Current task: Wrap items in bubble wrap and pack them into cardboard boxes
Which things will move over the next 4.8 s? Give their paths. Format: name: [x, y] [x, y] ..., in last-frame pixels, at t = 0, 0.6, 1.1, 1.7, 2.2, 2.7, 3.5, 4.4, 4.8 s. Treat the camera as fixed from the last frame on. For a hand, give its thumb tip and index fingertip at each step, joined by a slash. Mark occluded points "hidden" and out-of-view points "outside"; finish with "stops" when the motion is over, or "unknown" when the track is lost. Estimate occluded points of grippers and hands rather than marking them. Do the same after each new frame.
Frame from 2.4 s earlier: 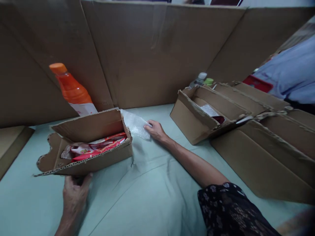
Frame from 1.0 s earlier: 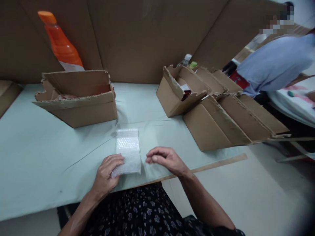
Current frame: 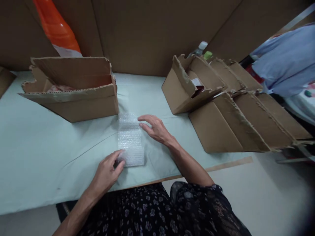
open cardboard box with red snack packets: [75, 90] [75, 90] [75, 90] [75, 90] [75, 90] [75, 90] [84, 93] stops
clear bubble wrap sheet: [131, 140] [129, 136] [124, 139] [119, 142] [120, 150] [124, 158] [110, 73] [85, 87] [87, 83]
left hand: [122, 160]/[124, 152] [121, 164]/[124, 152] [119, 155]/[119, 145] [116, 153]/[117, 144] [113, 153]/[112, 144] [115, 159]/[116, 147] [72, 117]/[75, 110] [66, 120]/[28, 108] [66, 115]/[31, 99]
right hand: [140, 123]/[136, 120] [133, 159]/[126, 157] [133, 159]/[128, 154] [129, 159]/[124, 152] [125, 151]/[125, 140] [127, 159]/[122, 147] [115, 78]/[119, 76] [90, 86]/[84, 85] [125, 94]/[123, 87]

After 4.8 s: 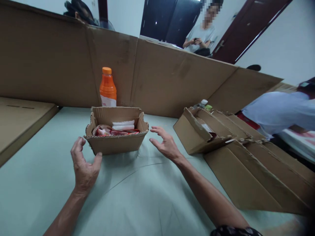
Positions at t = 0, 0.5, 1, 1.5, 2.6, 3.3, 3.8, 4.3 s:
open cardboard box with red snack packets: [117, 132] [117, 131] [114, 137] [114, 137] [114, 137] [128, 132] [127, 176] [159, 171]
clear bubble wrap sheet: [123, 125] [120, 125] [113, 122] [126, 183] [123, 126] [133, 126] stops
left hand: [100, 151]/[82, 136] [103, 152]/[88, 139] [96, 162]/[75, 144] [116, 188]/[123, 178] [97, 154]/[98, 152] [115, 149]/[107, 137] unknown
right hand: [154, 137]/[152, 131] [125, 124]/[122, 122] [119, 127]/[123, 123] [133, 187]/[123, 168] [126, 118]/[126, 119] [147, 146]/[146, 135] [160, 210]/[161, 173] [185, 220]/[195, 175]

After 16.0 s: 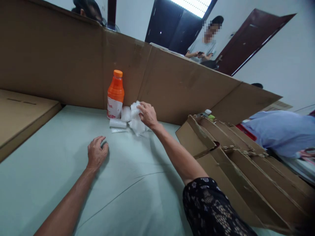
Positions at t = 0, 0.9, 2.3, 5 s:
left hand: [105, 144]/[106, 138] [106, 144]/[105, 140] [94, 188]/[88, 170] unknown
right hand: [140, 116]/[136, 109] [150, 161]/[149, 153] [175, 174]/[171, 169] [137, 111]/[136, 111]

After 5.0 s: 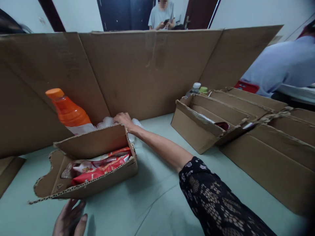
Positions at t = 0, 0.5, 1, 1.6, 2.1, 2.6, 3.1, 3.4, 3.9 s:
clear bubble wrap sheet: hidden [137, 117] [170, 132] outside [153, 225] [148, 229] [146, 233] outside outside
right hand: [114, 123]/[113, 123] [131, 91]/[130, 94] [181, 105]/[173, 109] [167, 180]/[161, 177] [179, 235]/[164, 202] outside outside outside outside

